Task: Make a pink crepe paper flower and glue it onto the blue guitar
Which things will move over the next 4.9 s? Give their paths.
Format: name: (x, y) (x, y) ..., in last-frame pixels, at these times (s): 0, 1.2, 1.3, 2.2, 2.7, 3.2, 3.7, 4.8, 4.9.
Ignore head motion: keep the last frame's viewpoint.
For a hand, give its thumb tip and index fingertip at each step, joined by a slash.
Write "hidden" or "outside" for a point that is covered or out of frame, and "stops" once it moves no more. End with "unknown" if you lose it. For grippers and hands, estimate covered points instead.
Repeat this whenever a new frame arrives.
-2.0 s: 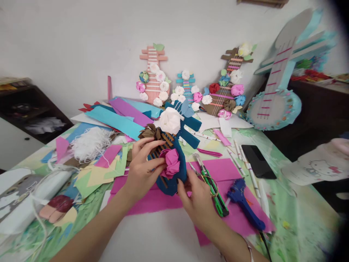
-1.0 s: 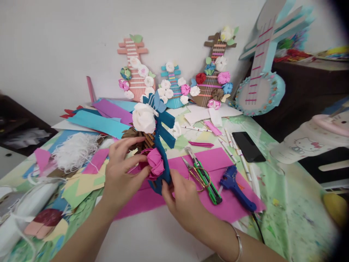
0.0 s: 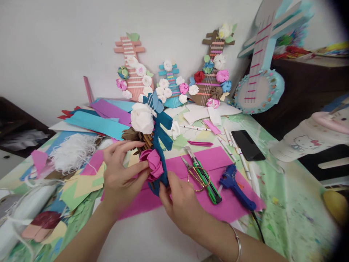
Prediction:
dark blue paper guitar with flowers: (152, 146) (154, 113) (155, 108) (160, 111) (164, 112) (166, 110) (165, 112) (164, 120) (165, 120)
left hand: (146, 163)/(151, 167) (143, 134)/(136, 122) (142, 132)/(136, 121) (146, 141)/(143, 144) (148, 147)/(138, 166) (147, 150)/(132, 175) (150, 146)/(143, 162) (149, 132)/(147, 121) (149, 133)/(148, 122)
right hand: (164, 185)/(162, 189) (185, 139)/(190, 141) (185, 141)/(190, 138) (200, 133)/(207, 122) (197, 136)/(211, 136) (195, 134)/(206, 128) (195, 132)/(206, 129) (192, 131)/(198, 123) (192, 131)/(200, 123)

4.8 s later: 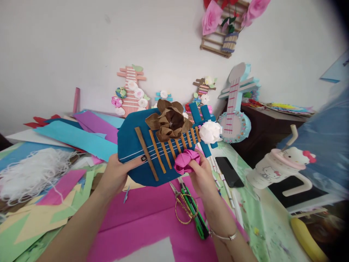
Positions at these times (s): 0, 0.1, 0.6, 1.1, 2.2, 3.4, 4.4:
dark blue paper guitar with flowers: (161, 146) (162, 146) (162, 144) (158, 143) (160, 146) (156, 145) (162, 157)
left hand: (146, 156)/(143, 144) (146, 158)/(144, 145) (144, 161)/(142, 149) (141, 169)/(133, 183) (146, 156)/(143, 147) (145, 156)/(142, 148) (146, 159)/(145, 156)
right hand: (186, 159)/(190, 151) (186, 159)/(192, 151) (188, 162)/(194, 156) (180, 172)/(188, 160) (179, 160)/(194, 142) (180, 159)/(195, 142) (191, 157)/(186, 149)

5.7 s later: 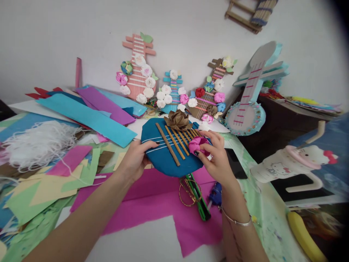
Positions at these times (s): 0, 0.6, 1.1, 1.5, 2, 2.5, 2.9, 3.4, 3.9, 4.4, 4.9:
dark blue paper guitar with flowers: (174, 143) (173, 141) (171, 135) (170, 135) (175, 138) (163, 130) (167, 128) (169, 130) stops
left hand: (162, 142)/(160, 139) (157, 140)/(156, 138) (147, 141)/(146, 138) (146, 142)/(142, 141) (150, 144)/(147, 143) (143, 141)/(143, 137) (150, 144)/(150, 135) (152, 146)/(151, 137) stops
right hand: (199, 151)/(197, 154) (204, 147)/(199, 145) (218, 140)/(217, 137) (198, 150)/(196, 138) (199, 148)/(196, 143) (214, 143)/(211, 142) (190, 147)/(189, 142) (188, 149)/(187, 147) (193, 146)/(192, 149) (195, 146)/(193, 149) (194, 145)/(192, 146)

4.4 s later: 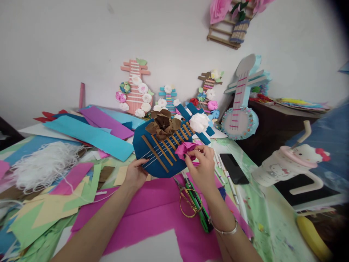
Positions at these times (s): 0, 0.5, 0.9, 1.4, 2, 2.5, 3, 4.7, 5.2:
dark blue paper guitar with flowers: (165, 143) (166, 143) (170, 146) (167, 144) (158, 139) (165, 142) (165, 143) (156, 140) (153, 140)
left hand: (149, 160)/(148, 150) (150, 159)/(148, 150) (152, 160)/(150, 153) (151, 159)/(149, 151) (147, 158)/(149, 150) (157, 164)/(157, 153) (156, 164)/(156, 153) (152, 165)/(149, 151) (151, 163)/(148, 151)
right hand: (189, 155)/(188, 158) (188, 154)/(187, 155) (189, 154)/(189, 160) (198, 150)/(195, 153) (185, 156)/(194, 140) (190, 155)/(194, 140) (190, 154)/(193, 142) unknown

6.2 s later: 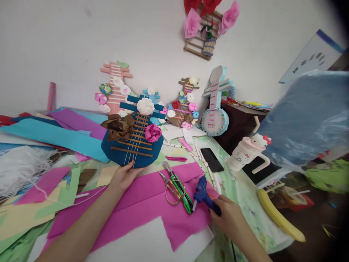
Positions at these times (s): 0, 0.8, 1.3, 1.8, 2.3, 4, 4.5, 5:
dark blue paper guitar with flowers: (134, 137) (135, 138) (140, 137) (141, 130) (178, 106) (152, 116) stops
blue hot glue gun: (204, 195) (242, 194) stops
left hand: (135, 160)/(130, 149) (135, 161)/(130, 149) (138, 161)/(134, 150) (140, 162)/(135, 152) (144, 161)/(143, 159) (146, 163)/(145, 163) (148, 169)/(146, 168) (150, 171)/(148, 171)
right hand: (214, 208)/(211, 210) (246, 203)/(251, 212) (173, 166)/(172, 156) (156, 140)/(158, 143) (180, 119)/(181, 119) unknown

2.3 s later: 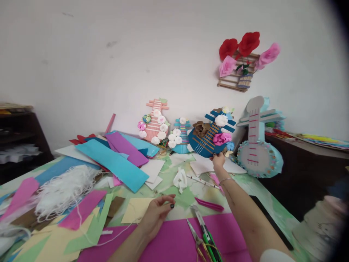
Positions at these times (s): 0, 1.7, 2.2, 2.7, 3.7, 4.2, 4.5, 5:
dark blue paper guitar with flowers: (210, 137) (183, 145) stops
gold scissors and green utility knife: (203, 240) (203, 240) (203, 240) (203, 240) outside (227, 249) (224, 183) (221, 181)
left hand: (174, 206)/(171, 201) (175, 209)/(174, 207) (177, 219)/(175, 217) (180, 224)/(177, 222) (160, 198)/(162, 199) (160, 195)/(163, 198) (163, 196)/(165, 199) (165, 196)/(167, 202)

